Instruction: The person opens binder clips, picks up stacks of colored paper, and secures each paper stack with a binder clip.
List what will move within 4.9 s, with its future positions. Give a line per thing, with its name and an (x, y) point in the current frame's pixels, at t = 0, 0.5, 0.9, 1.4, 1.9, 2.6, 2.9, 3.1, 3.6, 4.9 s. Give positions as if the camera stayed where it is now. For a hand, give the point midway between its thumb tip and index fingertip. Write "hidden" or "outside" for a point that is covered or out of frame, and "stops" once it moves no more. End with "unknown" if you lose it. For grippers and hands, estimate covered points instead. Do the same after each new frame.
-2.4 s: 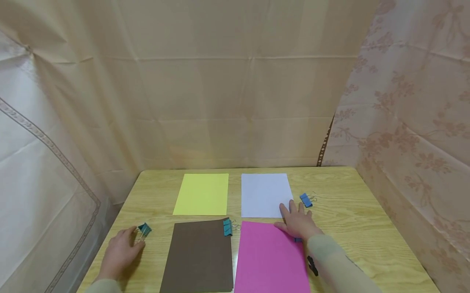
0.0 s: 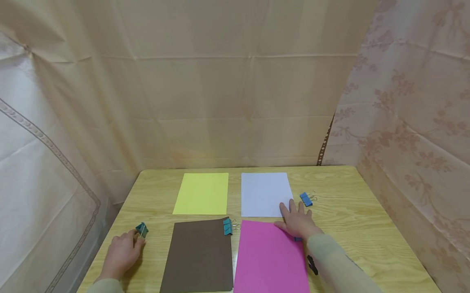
teal binder clip: (142, 230) (145, 231) (148, 230) (150, 230) (153, 228) (157, 226) stops
left hand: (141, 235) (142, 235) (145, 235) (146, 234) (149, 232) (154, 229) stops

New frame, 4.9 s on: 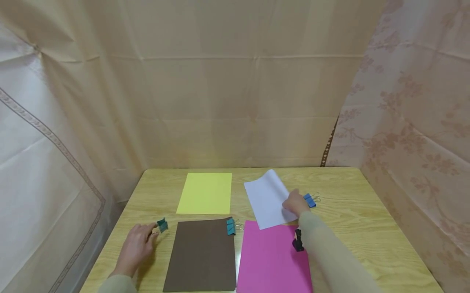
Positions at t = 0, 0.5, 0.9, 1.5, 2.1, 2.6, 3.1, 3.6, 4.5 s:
teal binder clip: (162, 225) (163, 224) (164, 225) (165, 224) (171, 222) (181, 217) (192, 212) (205, 210) (215, 206)
white paper stack: (270, 199) (273, 201) (273, 201) (273, 201) (270, 196) (269, 189) (267, 184) (263, 182) (256, 187)
left hand: (159, 229) (160, 229) (160, 229) (162, 229) (167, 226) (178, 220) (189, 216) (202, 213) (212, 210)
right hand: (293, 200) (294, 207) (298, 209) (300, 207) (296, 198) (295, 192) (293, 188) (290, 187) (284, 190)

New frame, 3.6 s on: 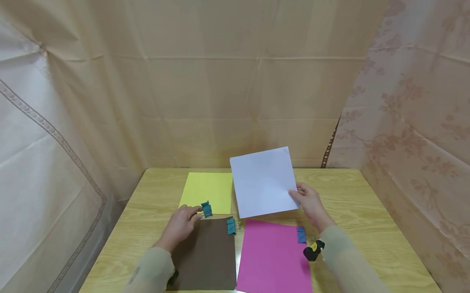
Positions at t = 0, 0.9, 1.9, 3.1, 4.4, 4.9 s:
teal binder clip: (206, 209) (216, 206) (220, 202) (219, 200) (220, 198) (223, 196)
white paper stack: (264, 182) (257, 187) (255, 193) (253, 202) (253, 201) (256, 199)
left hand: (203, 212) (213, 209) (217, 206) (217, 202) (218, 199) (217, 198)
right hand: (290, 187) (284, 190) (282, 193) (279, 199) (279, 198) (283, 196)

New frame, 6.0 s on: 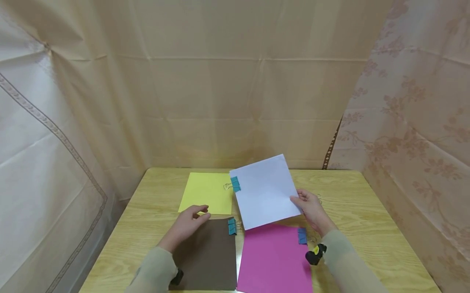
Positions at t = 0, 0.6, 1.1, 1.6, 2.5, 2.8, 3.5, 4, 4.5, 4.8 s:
teal binder clip: (235, 184) (244, 181) (247, 182) stops
white paper stack: (265, 192) (269, 190) (271, 193) (271, 196) stops
left hand: (210, 211) (204, 216) (204, 217) (203, 218) (200, 217) (196, 215) (193, 209) (191, 211) (191, 215) (191, 216)
right hand: (291, 194) (294, 194) (294, 197) (294, 198) (297, 202) (298, 202) (305, 201) (312, 200) (316, 199) (317, 199)

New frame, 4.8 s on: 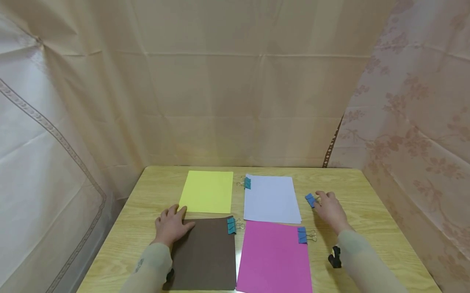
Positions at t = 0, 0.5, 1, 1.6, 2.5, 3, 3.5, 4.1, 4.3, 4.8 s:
right hand: (317, 197) (315, 195) (316, 198) (317, 201) (317, 204) (316, 206) stops

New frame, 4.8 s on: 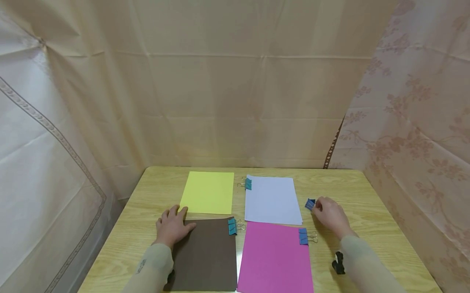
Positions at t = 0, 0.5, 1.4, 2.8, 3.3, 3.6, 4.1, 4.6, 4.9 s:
right hand: (316, 209) (316, 200) (315, 206) (315, 212) (315, 209) (314, 208) stops

